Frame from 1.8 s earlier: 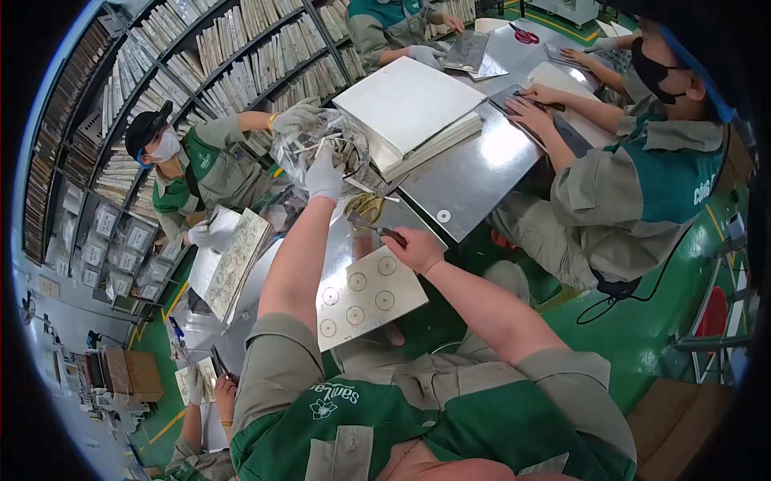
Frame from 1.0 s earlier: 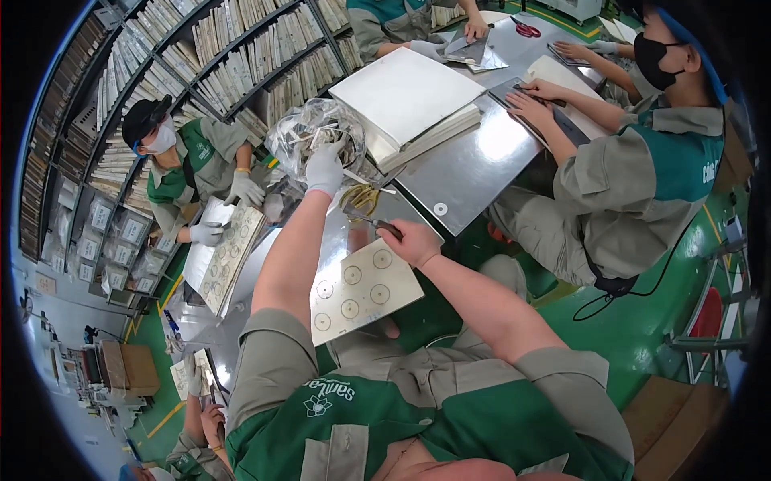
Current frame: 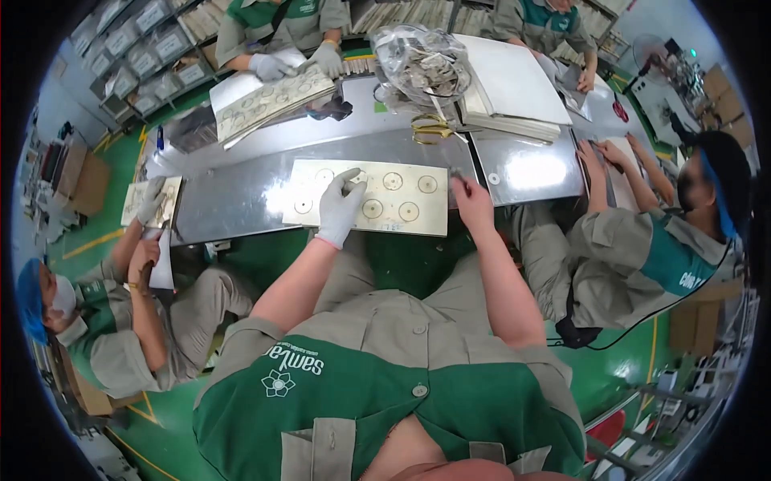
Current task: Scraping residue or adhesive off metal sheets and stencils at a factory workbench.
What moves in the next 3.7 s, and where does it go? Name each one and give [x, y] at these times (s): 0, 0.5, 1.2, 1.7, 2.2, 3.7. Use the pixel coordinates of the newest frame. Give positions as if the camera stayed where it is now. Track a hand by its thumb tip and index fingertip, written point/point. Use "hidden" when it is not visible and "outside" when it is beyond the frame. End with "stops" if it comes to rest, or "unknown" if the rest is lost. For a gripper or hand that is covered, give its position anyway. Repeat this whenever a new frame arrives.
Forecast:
metal scraper with brown wooden handle: [458, 178] [417, 194] [414, 196] [413, 195] [412, 193] [420, 179]
left hand: [364, 184]/[358, 171] [406, 211]/[377, 167] stops
right hand: [453, 182]/[456, 185] [429, 210]/[426, 198] [424, 204]/[420, 195] [422, 205]/[420, 199] [428, 203]/[422, 195] [429, 194]/[426, 184]

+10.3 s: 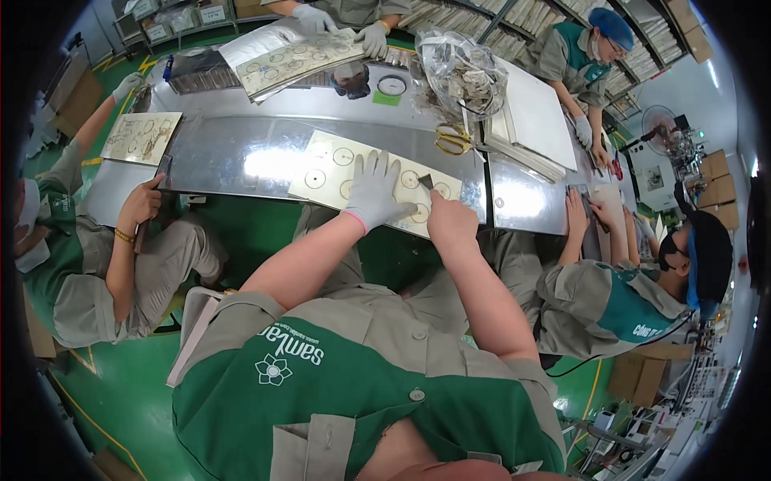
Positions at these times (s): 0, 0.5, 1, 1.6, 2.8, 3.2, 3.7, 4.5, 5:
metal scraper with brown wooden handle: [431, 189] [429, 185] [431, 186] [436, 188] [469, 167] [459, 164] [459, 166] [462, 170] [480, 174]
left hand: [411, 207]/[394, 159] [411, 207]/[394, 160] [412, 207]/[395, 160] [412, 204]/[396, 158] [399, 158]/[395, 159] [461, 99]/[445, 96] [469, 98]/[464, 97] outside [281, 139]/[290, 150]
right hand: [439, 210]/[437, 194] [437, 207]/[436, 195] [437, 209]/[436, 196] [439, 201]/[437, 189] [468, 184]/[473, 170] [455, 181]/[461, 165] [454, 183]/[462, 166] [453, 184]/[460, 167] [470, 188]/[479, 174]

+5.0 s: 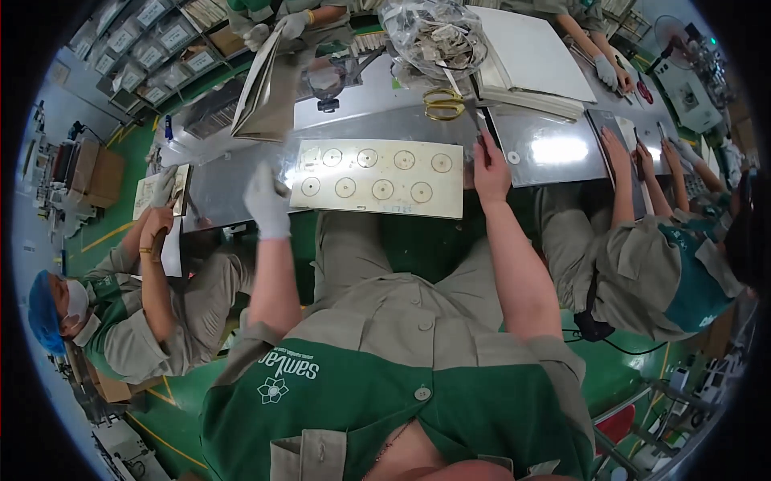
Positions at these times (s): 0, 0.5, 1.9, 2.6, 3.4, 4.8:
metal scraper with brown wooden handle: [482, 132] [506, 265] [391, 218] [386, 213] [380, 216] [471, 130]
left hand: [258, 165]/[271, 170] [308, 175]/[286, 161] [335, 187]/[305, 163] [334, 185]/[304, 162] [346, 203]/[347, 205] [334, 156]/[332, 154]
right hand: [475, 150]/[481, 133] [494, 270]/[497, 267] [404, 234]/[400, 219] [400, 230]/[393, 215] [399, 238]/[383, 216] [467, 138]/[468, 116]

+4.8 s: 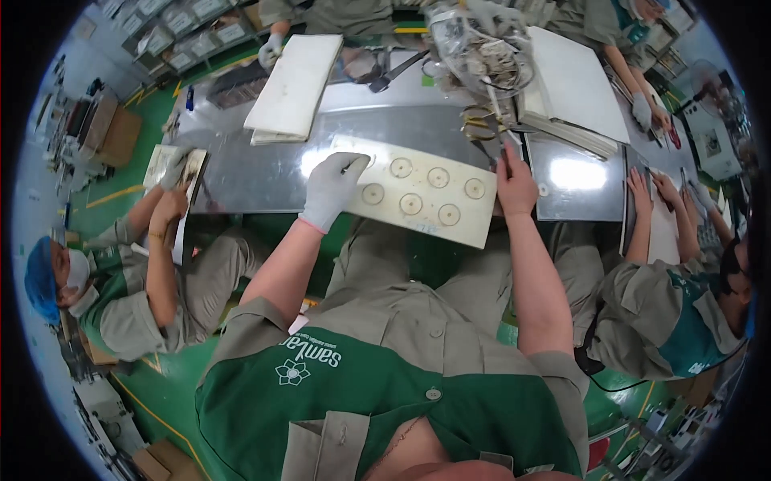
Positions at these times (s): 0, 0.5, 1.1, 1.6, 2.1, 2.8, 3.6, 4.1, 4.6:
metal scraper with brown wooden handle: [504, 155] [490, 144] [490, 148] [494, 153] [522, 155] hidden hidden hidden hidden
cream metal die plate with circles: [410, 190] [410, 190] [410, 190] [397, 211] [399, 206] [523, 193] [420, 247] [423, 239] [408, 265]
left hand: [365, 163]/[362, 160] [501, 68]/[480, 65] [448, 163]/[456, 120] [416, 247]/[427, 181] [428, 237]/[438, 200] [421, 252]/[437, 209] [309, 359]/[311, 362] [343, 348]/[340, 339] [306, 349]/[316, 342]
right hand: [498, 162]/[504, 141] [493, 164]/[497, 145] [488, 161]/[496, 140] [494, 164]/[493, 144] [518, 163]/[534, 144] [499, 244]/[502, 222] [452, 263]/[461, 251] [463, 265]/[471, 253] [444, 288]/[450, 268]

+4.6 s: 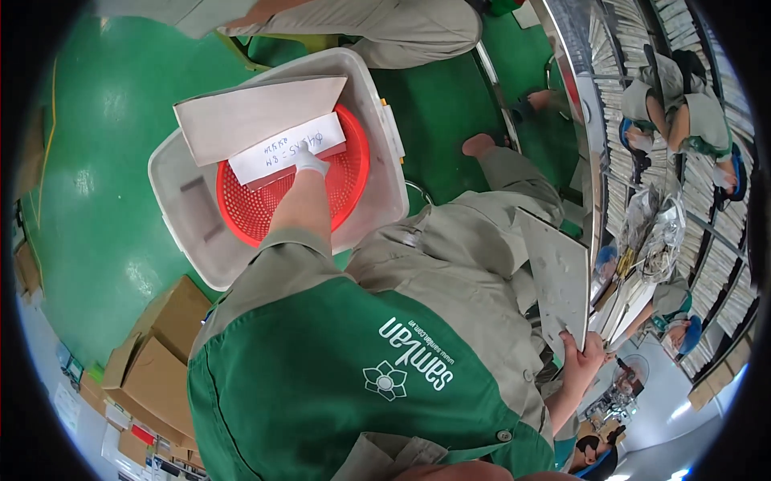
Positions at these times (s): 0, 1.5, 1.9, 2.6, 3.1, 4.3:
cream metal die plate with circles: [558, 283] [606, 345] [569, 280] [539, 244] [543, 249] [574, 306]
clear plastic sleeve with handwritten white label: [287, 150] [674, 369] [651, 400] [570, 306] [523, 274] [618, 428]
pale pinkish cardboard sheet: [259, 117] [259, 117] [259, 117] [259, 117] [239, 138] [549, 183]
left hand: [283, 158]/[294, 157] [588, 237]/[586, 246] [524, 251]/[524, 257] [496, 215]/[483, 184] [252, 110]/[242, 96] [512, 75]/[507, 45]
right hand: [566, 328]/[581, 324] [569, 372]/[567, 372] [554, 314]/[553, 309] [525, 297]/[539, 274] [533, 303]/[565, 272] [549, 325]/[559, 313]

